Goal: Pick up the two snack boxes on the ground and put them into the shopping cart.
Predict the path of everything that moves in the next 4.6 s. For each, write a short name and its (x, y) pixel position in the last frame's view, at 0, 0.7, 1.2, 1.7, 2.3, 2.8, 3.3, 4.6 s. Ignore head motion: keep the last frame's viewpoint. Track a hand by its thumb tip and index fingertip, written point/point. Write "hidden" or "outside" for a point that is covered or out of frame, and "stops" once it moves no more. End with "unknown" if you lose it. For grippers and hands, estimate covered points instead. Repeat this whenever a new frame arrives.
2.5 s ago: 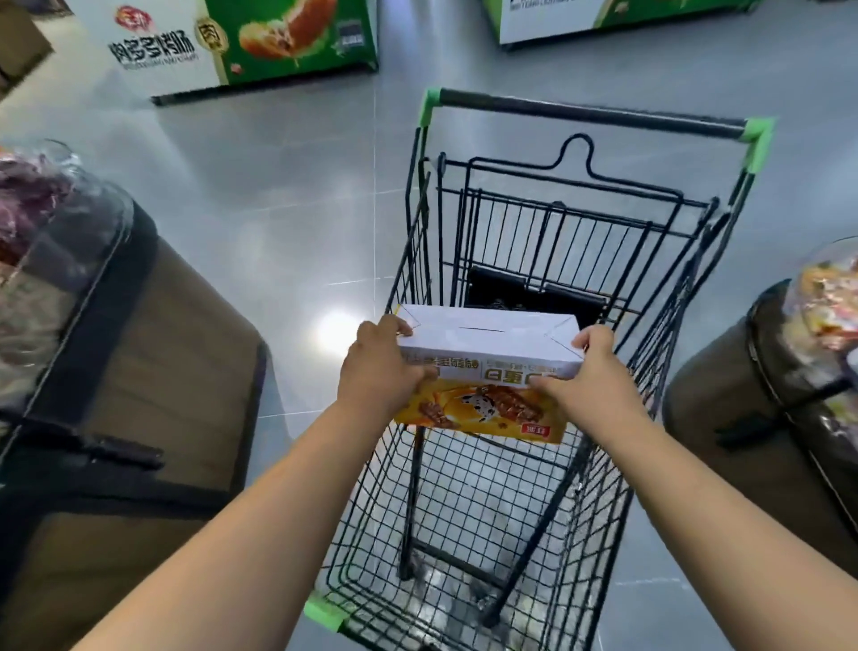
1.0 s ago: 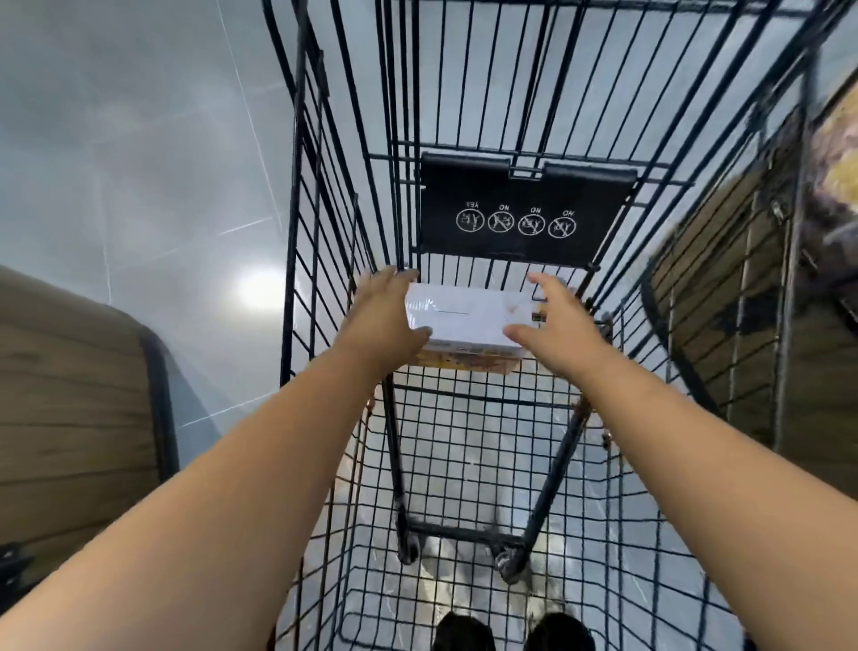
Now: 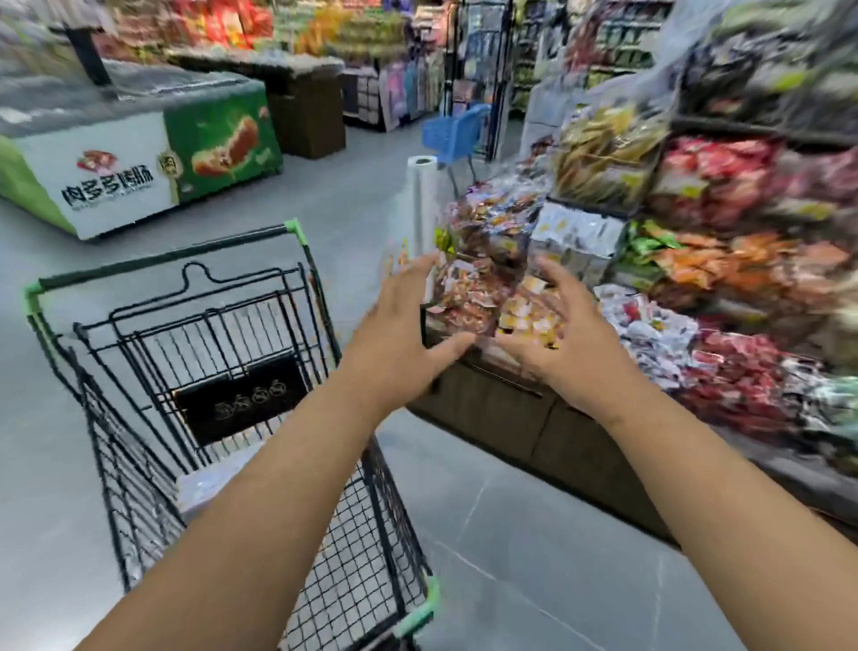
left hand: (473, 331)/(438, 246) outside unknown
right hand: (494, 336)/(528, 256) outside unknown

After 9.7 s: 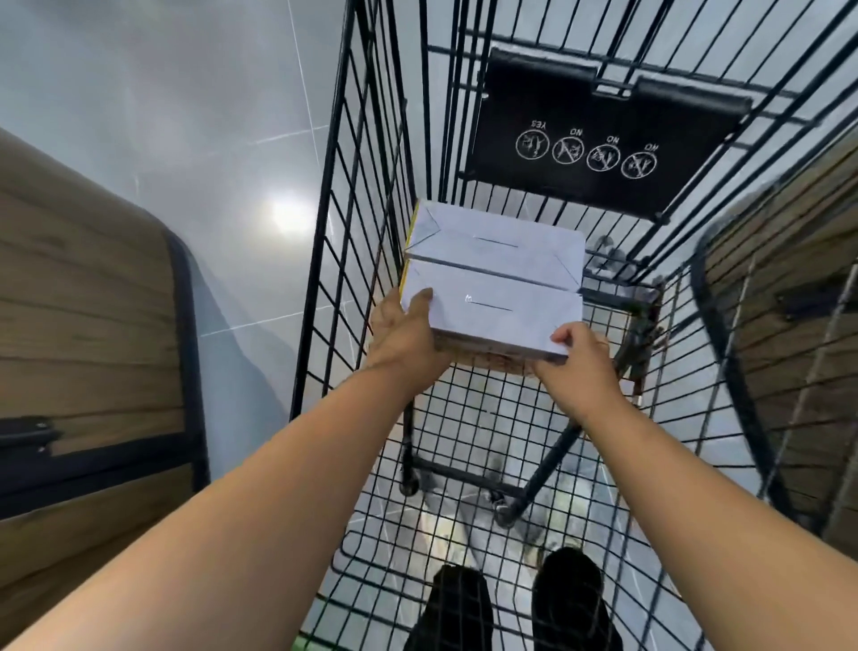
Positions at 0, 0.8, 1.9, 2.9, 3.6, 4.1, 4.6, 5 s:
yellow and white snack box: (491, 311) (530, 409) hidden hidden hidden hidden hidden hidden
left hand: (448, 347)/(423, 285) (628, 308)/(643, 79) unknown
right hand: (537, 362)/(550, 339) (673, 337)/(769, 192) unknown

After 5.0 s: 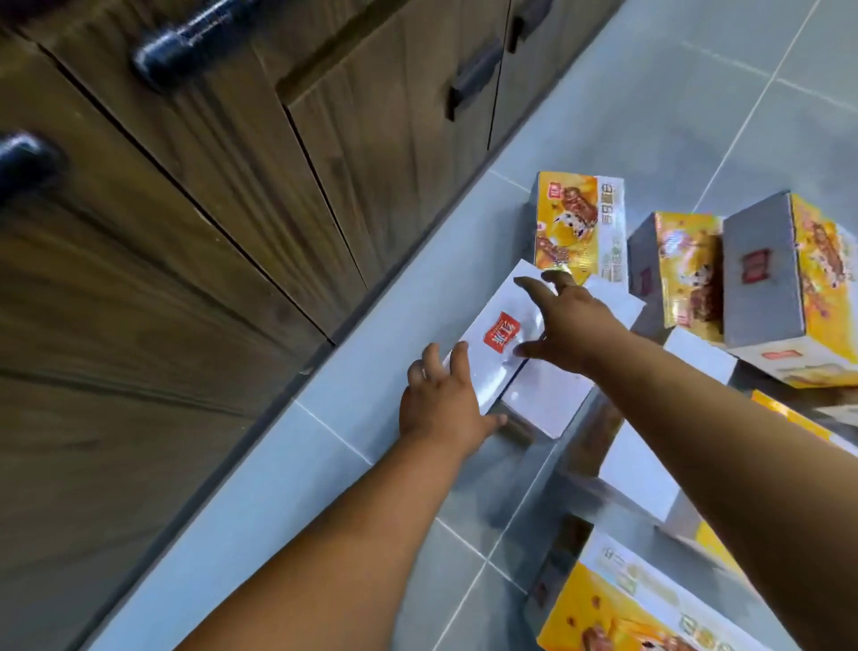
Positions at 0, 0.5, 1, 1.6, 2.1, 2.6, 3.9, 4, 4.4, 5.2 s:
yellow and white snack box with red logo: (500, 336) (460, 336) (441, 322) hidden hidden hidden hidden hidden hidden hidden
left hand: (504, 411)/(457, 340) (418, 396)/(411, 318) (367, 375)/(378, 285) unknown
right hand: (512, 354)/(519, 277) (504, 343)/(482, 280) (501, 347)/(487, 267) unknown

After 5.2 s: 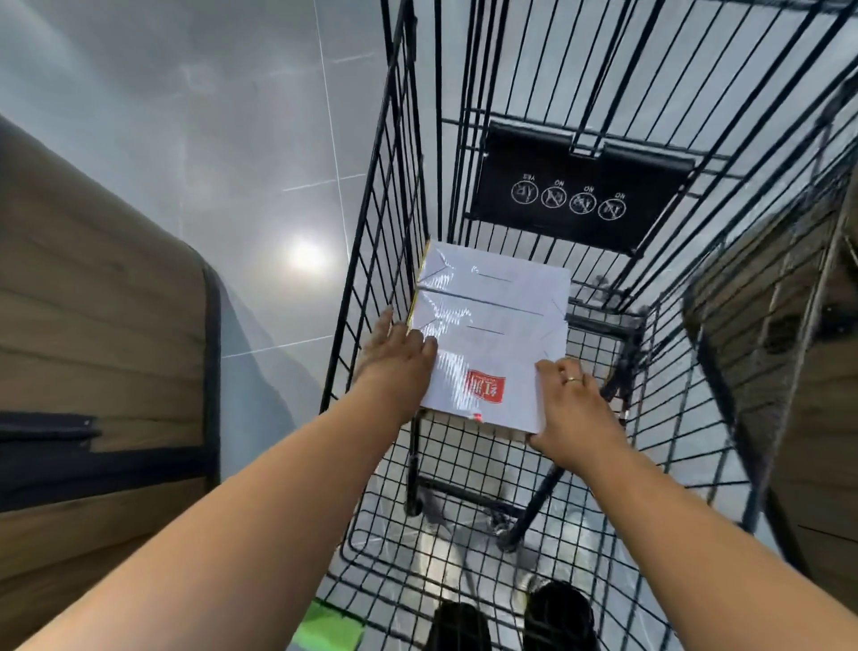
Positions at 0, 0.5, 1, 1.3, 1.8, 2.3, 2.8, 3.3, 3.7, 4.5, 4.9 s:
yellow and white snack box with red logo: (483, 387) (476, 387) (483, 435) (483, 435) (483, 435) hidden hidden hidden hidden hidden hidden
left hand: (401, 385)/(426, 326) (401, 389)/(424, 331) (478, 392)/(495, 274) (755, 576)/(807, 339) unknown
right hand: (520, 434)/(540, 363) (510, 436)/(532, 363) (570, 451)/(640, 351) (791, 642)/outside unknown

